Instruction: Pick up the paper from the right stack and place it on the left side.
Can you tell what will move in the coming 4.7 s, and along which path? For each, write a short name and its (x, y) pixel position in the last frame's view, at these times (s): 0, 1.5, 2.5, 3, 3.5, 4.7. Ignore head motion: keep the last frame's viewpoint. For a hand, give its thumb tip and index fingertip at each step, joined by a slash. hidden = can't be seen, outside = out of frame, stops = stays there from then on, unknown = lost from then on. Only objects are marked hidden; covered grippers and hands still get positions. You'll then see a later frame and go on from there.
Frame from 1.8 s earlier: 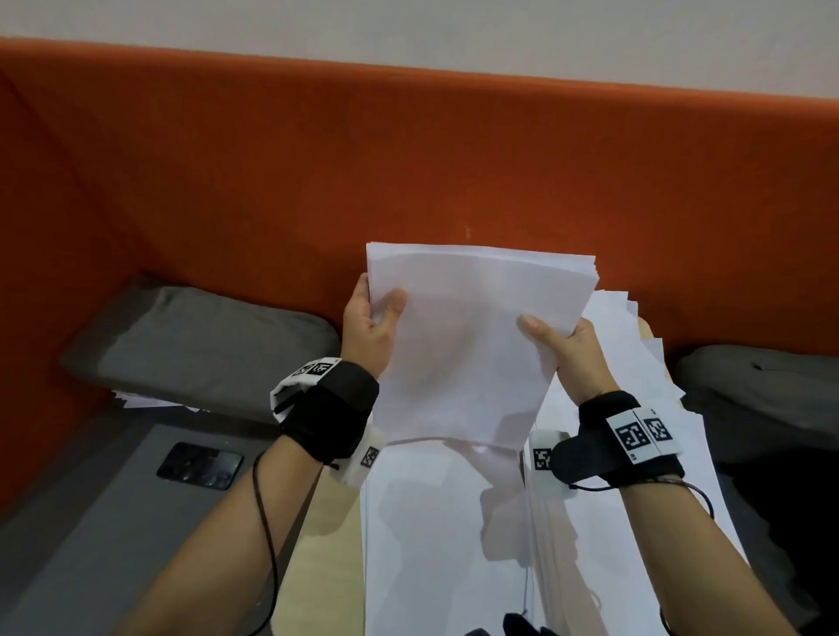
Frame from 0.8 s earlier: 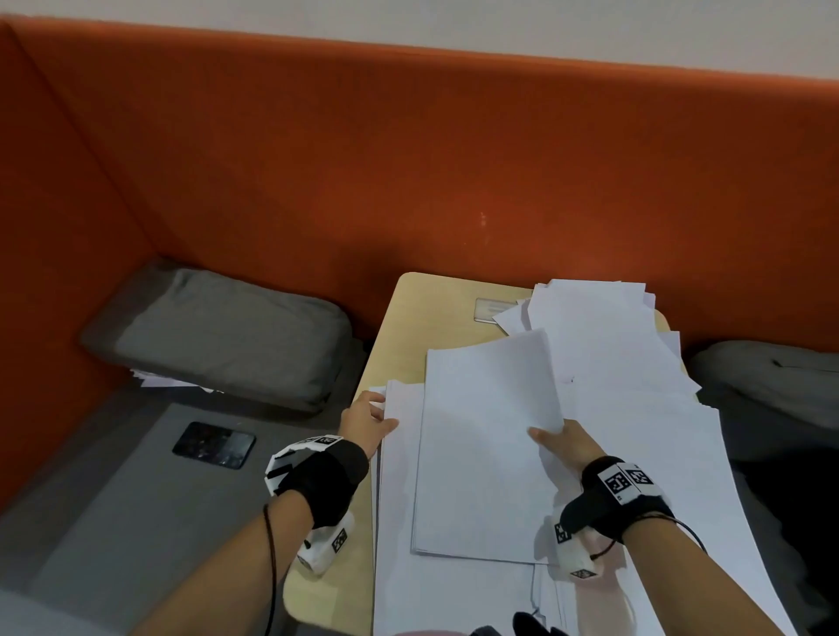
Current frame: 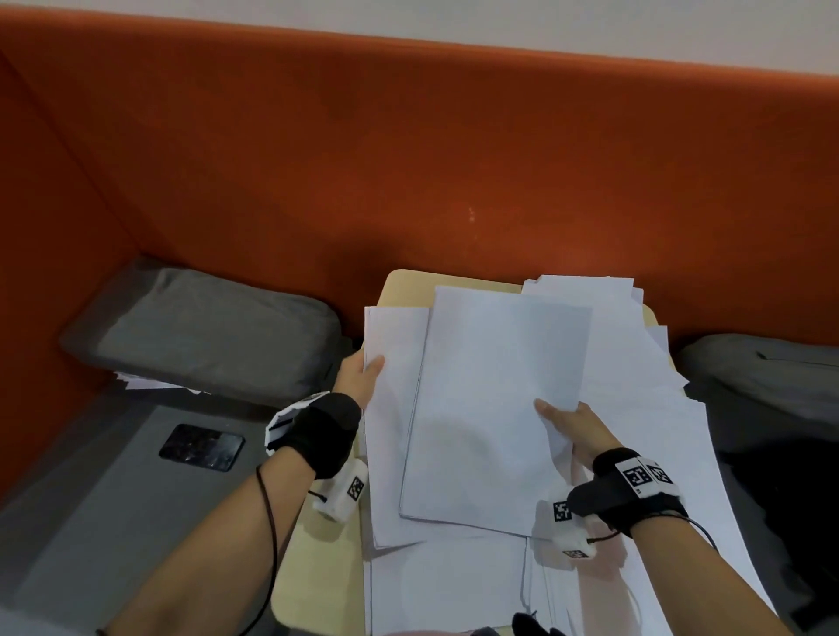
stack of white paper: (494, 409) (462, 337) (475, 249) (466, 332) (439, 364) (464, 352)
left hand: (378, 358)/(381, 350) (391, 257)/(385, 245) (398, 347)/(398, 329) (399, 364)/(388, 335) (388, 396)/(381, 379) (409, 446)/(370, 420)
right hand: (531, 402)/(535, 401) (544, 269)/(524, 275) (521, 352)/(515, 337) (494, 388)/(495, 374) (488, 418)/(494, 405) (518, 417)/(520, 396)

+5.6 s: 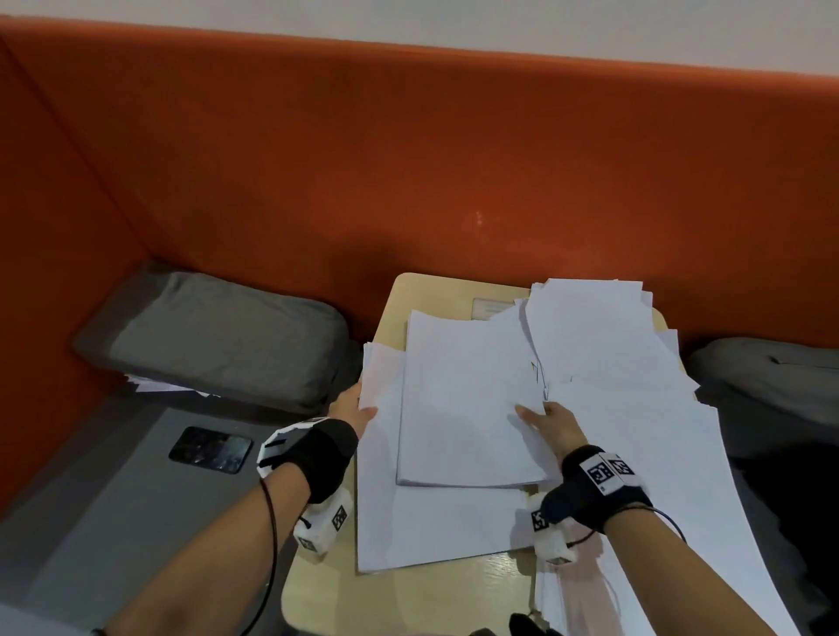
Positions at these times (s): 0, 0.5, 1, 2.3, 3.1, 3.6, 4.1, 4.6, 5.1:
stack of white paper: (472, 397) (457, 443) (456, 441) (456, 442) (455, 438) (488, 313) (468, 338) (469, 329) (464, 340)
thin pile of white sheets: (439, 511) (370, 500) (442, 491) stops
left hand: (372, 407)/(370, 391) (364, 411)/(362, 401) (375, 400)/(357, 378) (371, 394)/(365, 382) (399, 378)/(397, 363) (411, 269)/(410, 247) (409, 275)/(393, 263) (409, 294)/(402, 275) (394, 350)/(392, 340)
right hand: (514, 409)/(522, 414) (504, 448)/(501, 430) (505, 444)/(500, 426) (506, 449)/(499, 427) (499, 450)/(497, 435) (524, 330)/(533, 315) (519, 311)/(526, 302) (514, 323)/(518, 317) (510, 359)/(508, 356)

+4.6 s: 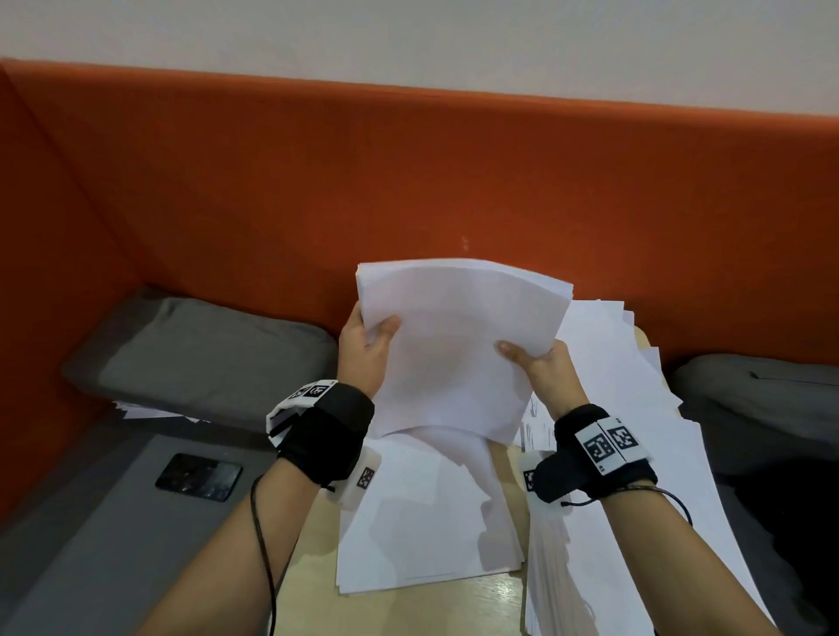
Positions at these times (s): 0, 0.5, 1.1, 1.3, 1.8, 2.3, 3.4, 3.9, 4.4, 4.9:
stack of white paper: (454, 349) (450, 360) (460, 457) (462, 457) (463, 456) (441, 461) (455, 352) (442, 317) (457, 363) (457, 360)
thin pile of white sheets: (426, 506) (426, 506) (426, 506) (426, 506) (371, 512) (429, 520) stops
left hand: (395, 316)/(388, 298) (382, 371)/(381, 362) (365, 427)/(349, 408) (361, 418)/(353, 390) (357, 434)/(360, 431) (395, 422)/(381, 411) (396, 370)/(394, 354) (383, 335)/(382, 317) (388, 310)/(387, 294) (382, 316)/(391, 309)
right hand: (497, 343)/(500, 337) (495, 378)/(493, 375) (499, 443)/(503, 441) (499, 446)/(503, 443) (501, 446)/(503, 443) (481, 437)/(485, 427) (488, 426)/(489, 417) (500, 388)/(502, 382) (509, 338)/(510, 329) (500, 357)/(500, 350)

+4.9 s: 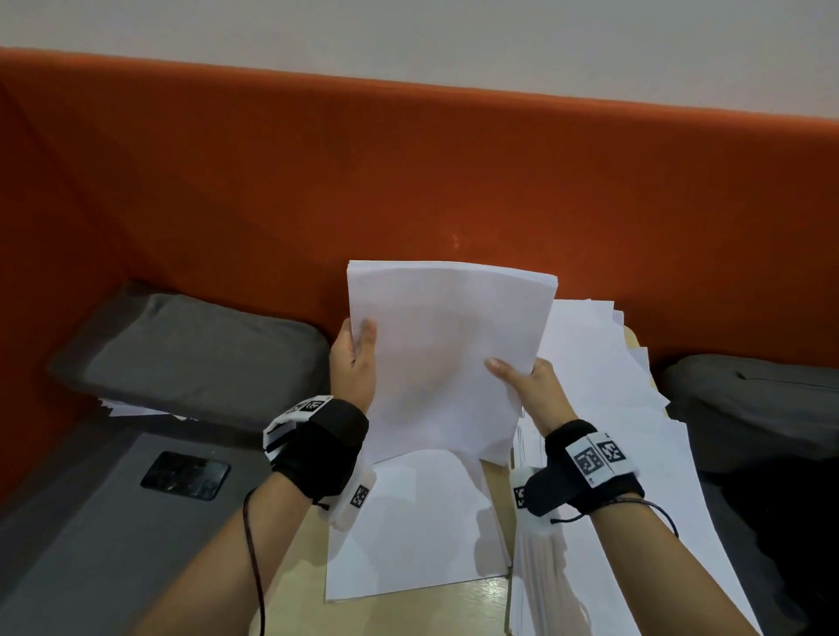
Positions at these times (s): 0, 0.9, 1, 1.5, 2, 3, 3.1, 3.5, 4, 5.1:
stack of white paper: (444, 359) (459, 484) (460, 484) (460, 483) (460, 483) (432, 472) (424, 471) (434, 409) (419, 353) (425, 356)
thin pile of white sheets: (416, 522) (416, 522) (416, 522) (363, 497) (362, 497) (407, 519) stops
left hand: (369, 314)/(378, 308) (346, 423)/(341, 405) (351, 427)/(340, 412) (356, 421)/(357, 410) (362, 426)/(357, 419) (358, 406)/(368, 423) (372, 406)/(375, 408) (373, 362)/(376, 341) (358, 283)/(342, 269) (334, 271)/(349, 297)
right hand: (488, 356)/(488, 349) (498, 441)/(504, 445) (499, 442)/(504, 446) (499, 442)/(505, 445) (500, 442)/(505, 445) (481, 427)/(483, 426) (472, 422)/(474, 420) (473, 392)/(478, 381) (469, 329)/(476, 319) (519, 272)/(497, 308)

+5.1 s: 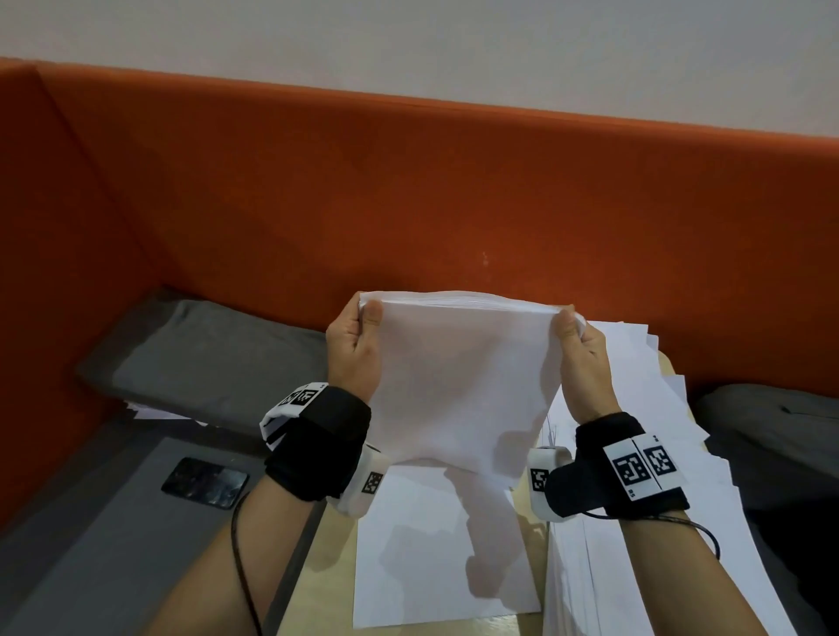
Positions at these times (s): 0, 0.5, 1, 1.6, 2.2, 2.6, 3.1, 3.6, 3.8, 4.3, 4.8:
stack of white paper: (461, 384) (466, 368) (465, 345) (456, 324) (442, 426) (441, 424) (447, 414) (455, 428) stops
left hand: (372, 294)/(386, 321) (393, 380)/(394, 359) (388, 394)/(393, 375) (382, 374)/(389, 356) (385, 451)/(373, 447) (386, 449)/(373, 443) (445, 463)/(445, 467) (435, 472)/(441, 469) (440, 478)/(445, 474) stops
right hand: (563, 301)/(538, 337) (506, 389)/(508, 379) (504, 403)/(504, 388) (515, 434)/(514, 429) (504, 490)/(515, 496) (507, 482)/(505, 472) (507, 427)/(487, 427) (457, 460)/(458, 436) (447, 446)/(475, 457) (467, 456)/(460, 460) (462, 447)/(464, 460)

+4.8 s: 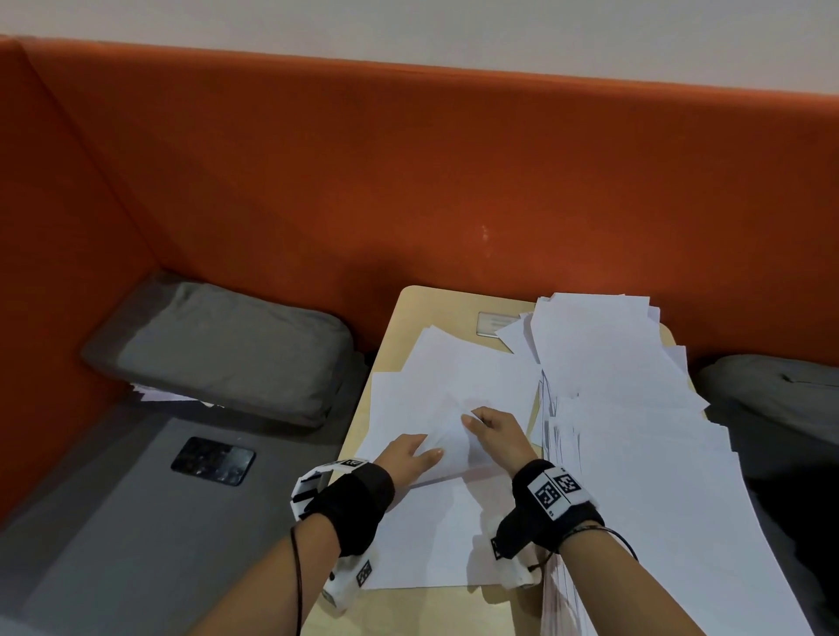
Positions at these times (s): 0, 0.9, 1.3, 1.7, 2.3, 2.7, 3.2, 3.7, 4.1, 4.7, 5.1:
stack of white paper: (456, 403) (461, 410) (462, 409) (464, 411) (456, 396) (478, 406) (482, 304) (463, 411) (437, 485) (420, 481) (465, 320)
left hand: (446, 446)/(449, 449) (462, 447)/(444, 463) (479, 463)/(463, 472) (465, 443)/(446, 460) (407, 413)/(406, 428) (418, 430)/(416, 406) (404, 331)/(381, 320) (396, 338)/(385, 329) (379, 440)/(345, 430) (383, 413)/(380, 398) (391, 283)/(384, 259)
right hand: (463, 418)/(466, 430) (484, 480)/(493, 472) (484, 479)/(497, 470) (483, 478)/(494, 470) (519, 392)/(523, 392) (532, 401)/(519, 410) (540, 358)/(549, 334) (513, 374)/(514, 362) (493, 448)/(515, 439) (474, 445)/(487, 432) (517, 335)/(511, 327)

